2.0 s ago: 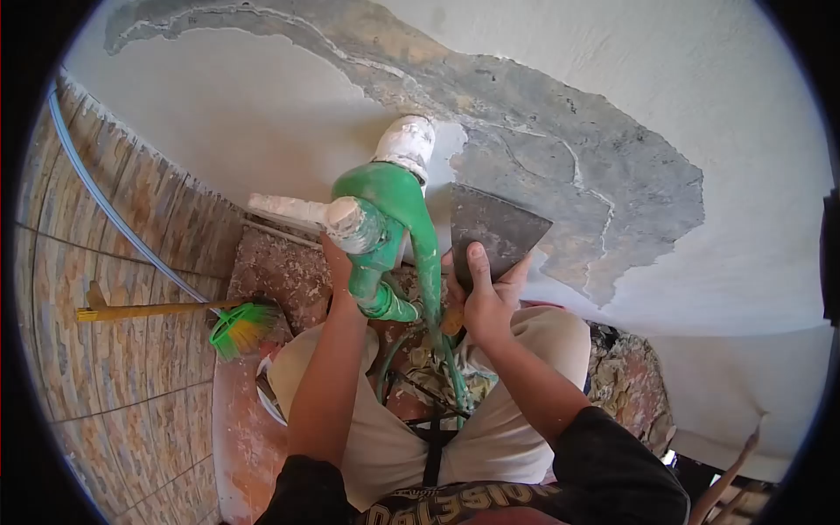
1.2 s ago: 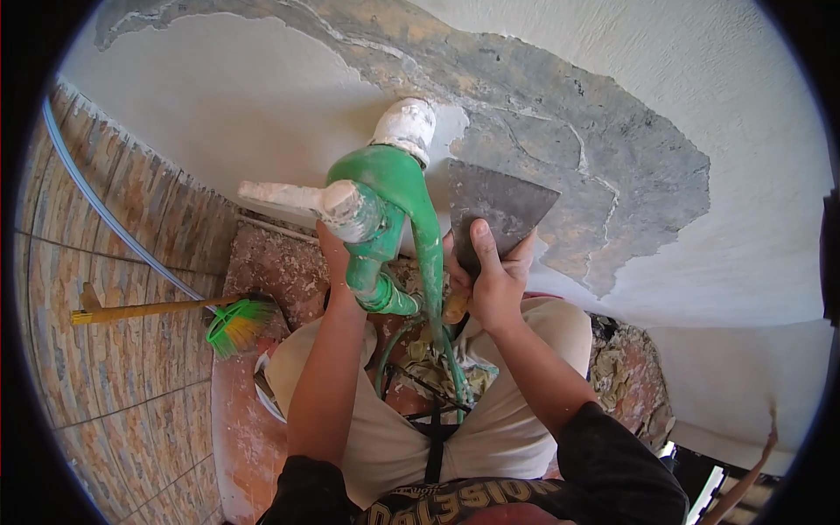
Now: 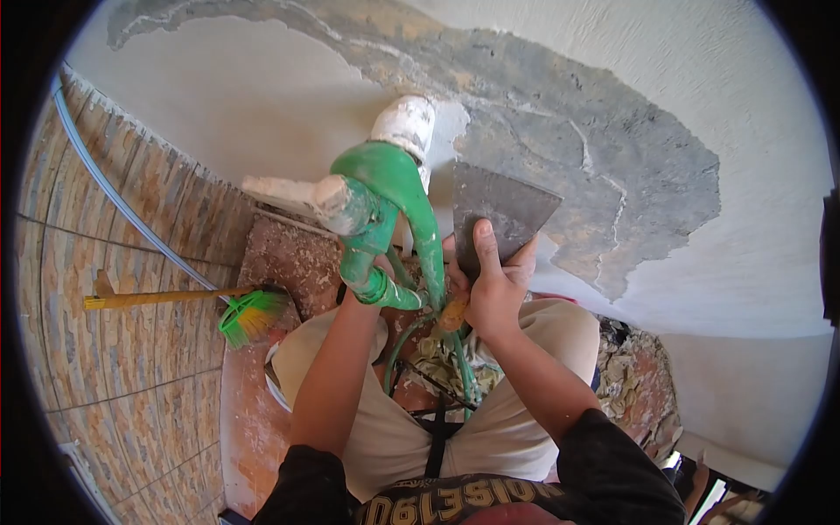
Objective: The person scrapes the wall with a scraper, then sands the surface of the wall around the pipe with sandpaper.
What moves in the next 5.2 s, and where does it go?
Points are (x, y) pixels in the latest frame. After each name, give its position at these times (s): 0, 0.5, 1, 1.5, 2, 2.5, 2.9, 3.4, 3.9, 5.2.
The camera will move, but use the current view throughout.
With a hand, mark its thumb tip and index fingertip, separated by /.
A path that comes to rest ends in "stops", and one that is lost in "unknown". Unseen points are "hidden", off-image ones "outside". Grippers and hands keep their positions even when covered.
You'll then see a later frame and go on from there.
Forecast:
wide metal scraper with wooden handle: (493, 220) (496, 225) (521, 230) (522, 219) (548, 204) (544, 204) (564, 211) (501, 365) (465, 390) (447, 385)
left hand: (348, 191)/(369, 198) (357, 192)/(376, 200) (356, 192)/(374, 199) (360, 190)/(379, 196) (356, 201)/(369, 205) (359, 193)/(371, 195) (305, 212)/(324, 211) (457, 389)/(461, 366) (479, 391)/(479, 409) (447, 371)/(461, 384)
right hand: (483, 218)/(494, 214) (488, 237)/(496, 221) (538, 254)/(549, 216) (483, 265)/(525, 211) (527, 239)/(545, 217) (509, 247)/(505, 224) (526, 261)/(532, 222) (501, 408)/(516, 365) (559, 447)/(547, 422) (590, 374)/(595, 380)

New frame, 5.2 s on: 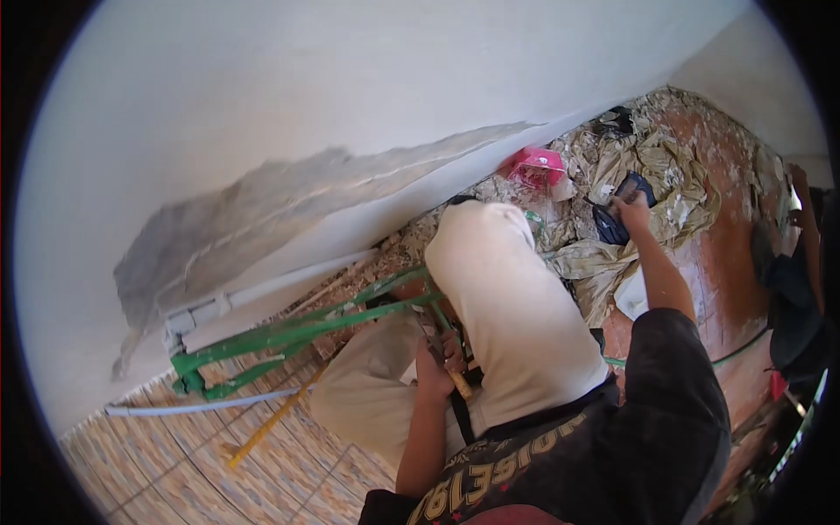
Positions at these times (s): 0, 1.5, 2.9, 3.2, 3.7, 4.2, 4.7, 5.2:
wide metal scraper with wooden handle: (434, 346) (419, 297) hidden hidden hidden hidden hidden hidden
reddish-brown sandpaper roll: hidden (437, 242) (403, 353) (474, 313) (510, 314) (534, 293) hidden hidden
folded grayish sandpaper piece: hidden hidden (624, 180) (624, 180) (623, 194) (622, 209) (656, 240) (402, 374)
left hand: (427, 334)/(446, 337) (420, 294)/(417, 297) (418, 353)/(401, 332) (475, 319)/(461, 295) (524, 316)/(501, 303) (551, 293)/(524, 289) (570, 329)/(553, 290) outside
right hand: (616, 196)/(629, 195) (420, 252)/(439, 216) (425, 360)/(395, 345) (543, 177)/(526, 168) (616, 173)/(616, 172) (622, 197)/(624, 199) (669, 214)/(664, 204) (416, 348)/(424, 338)

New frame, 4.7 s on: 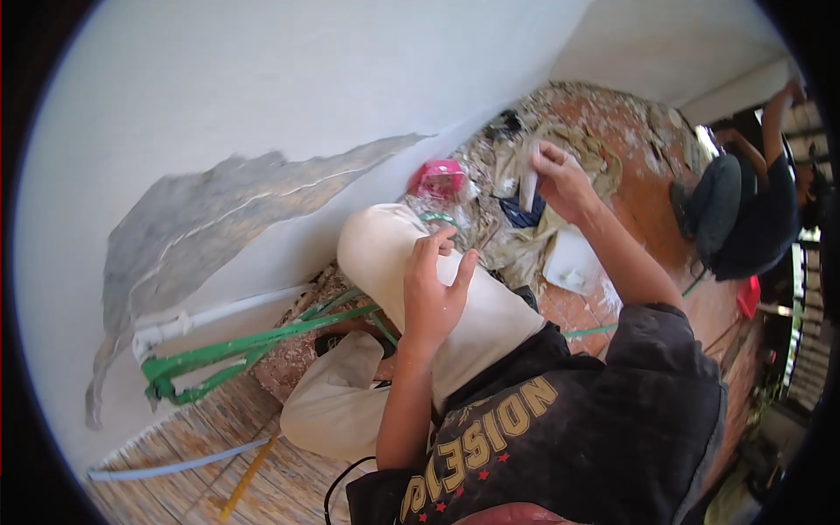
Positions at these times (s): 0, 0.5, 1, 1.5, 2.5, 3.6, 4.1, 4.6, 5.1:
folded grayish sandpaper piece: (529, 176) (340, 299) (290, 330) (268, 307) (190, 264) (144, 321) (132, 315) (134, 314) (156, 308)
left hand: (476, 256)/(451, 230) outside outside unknown
right hand: (534, 154)/(529, 150) (346, 272)/(350, 262) (284, 296)/(282, 289) (264, 274)/(265, 266) (189, 254)/(177, 269) (157, 311)/(139, 321) (148, 309)/(129, 320) (152, 305)/(131, 320) (171, 300)/(152, 312)

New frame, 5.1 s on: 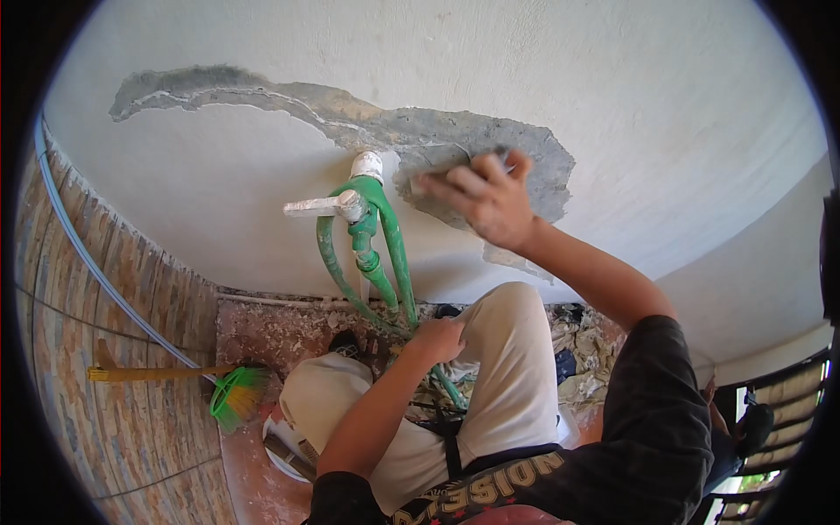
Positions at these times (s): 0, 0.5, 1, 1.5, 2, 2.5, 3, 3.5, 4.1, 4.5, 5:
folded grayish sandpaper piece: (440, 180) (607, 162) (673, 107) (568, 120) (517, 121) (524, 116) (545, 104) (489, 107) (464, 125) (443, 133) (422, 133)
right hand: (458, 195)/(427, 175) (608, 175)/(608, 158) (666, 120)/(676, 97) (580, 136)/(578, 106) (530, 140)/(532, 123) (507, 142)/(515, 122) (533, 129)/(542, 99) (484, 132)/(481, 101) (477, 147)/(460, 114) (455, 159)/(432, 125) (441, 156)/(413, 128)

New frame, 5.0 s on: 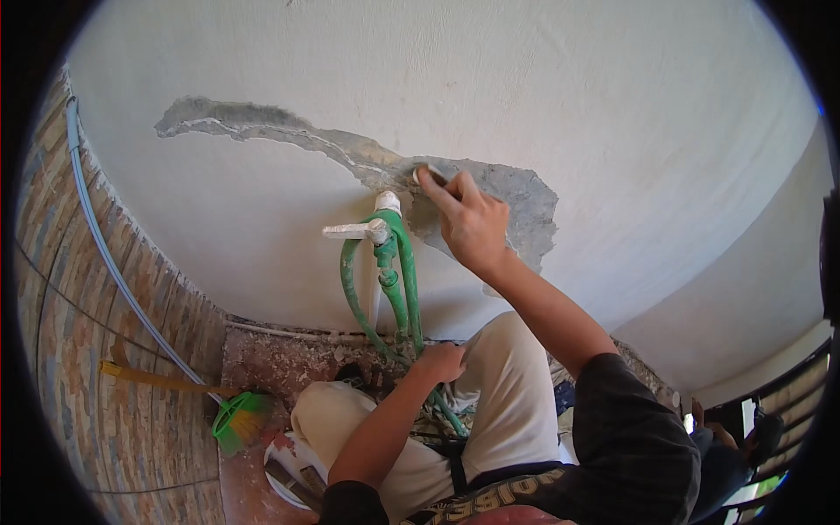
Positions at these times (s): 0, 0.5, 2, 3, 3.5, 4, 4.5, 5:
folded grayish sandpaper piece: (432, 176) (436, 180) (473, 76) (459, 93) (457, 84) (455, 71) (462, 99) (465, 113)
right hand: (447, 195)/(425, 172) (456, 197)/(435, 172) (478, 107)/(464, 76) (478, 116)/(458, 87) (465, 118)/(441, 91) (460, 101)/(444, 69) (472, 124)/(455, 94) (472, 138)/(457, 107)

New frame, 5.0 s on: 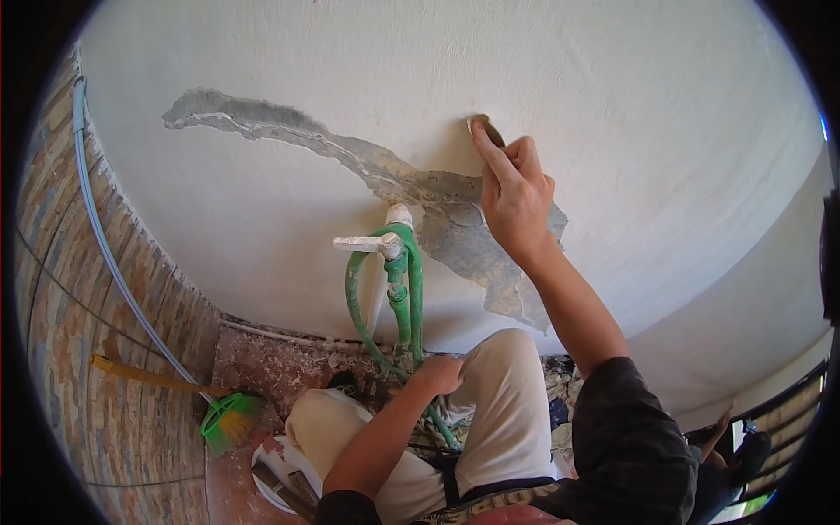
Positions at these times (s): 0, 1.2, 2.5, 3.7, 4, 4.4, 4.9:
folded grayish sandpaper piece: (487, 131) (524, 226) (546, 210) (546, 223) (556, 239) stops
right hand: (491, 156)/(480, 124) (514, 234)/(519, 219) (531, 221)/(542, 202) (545, 239)/(542, 220) (553, 249)/(552, 230) stops

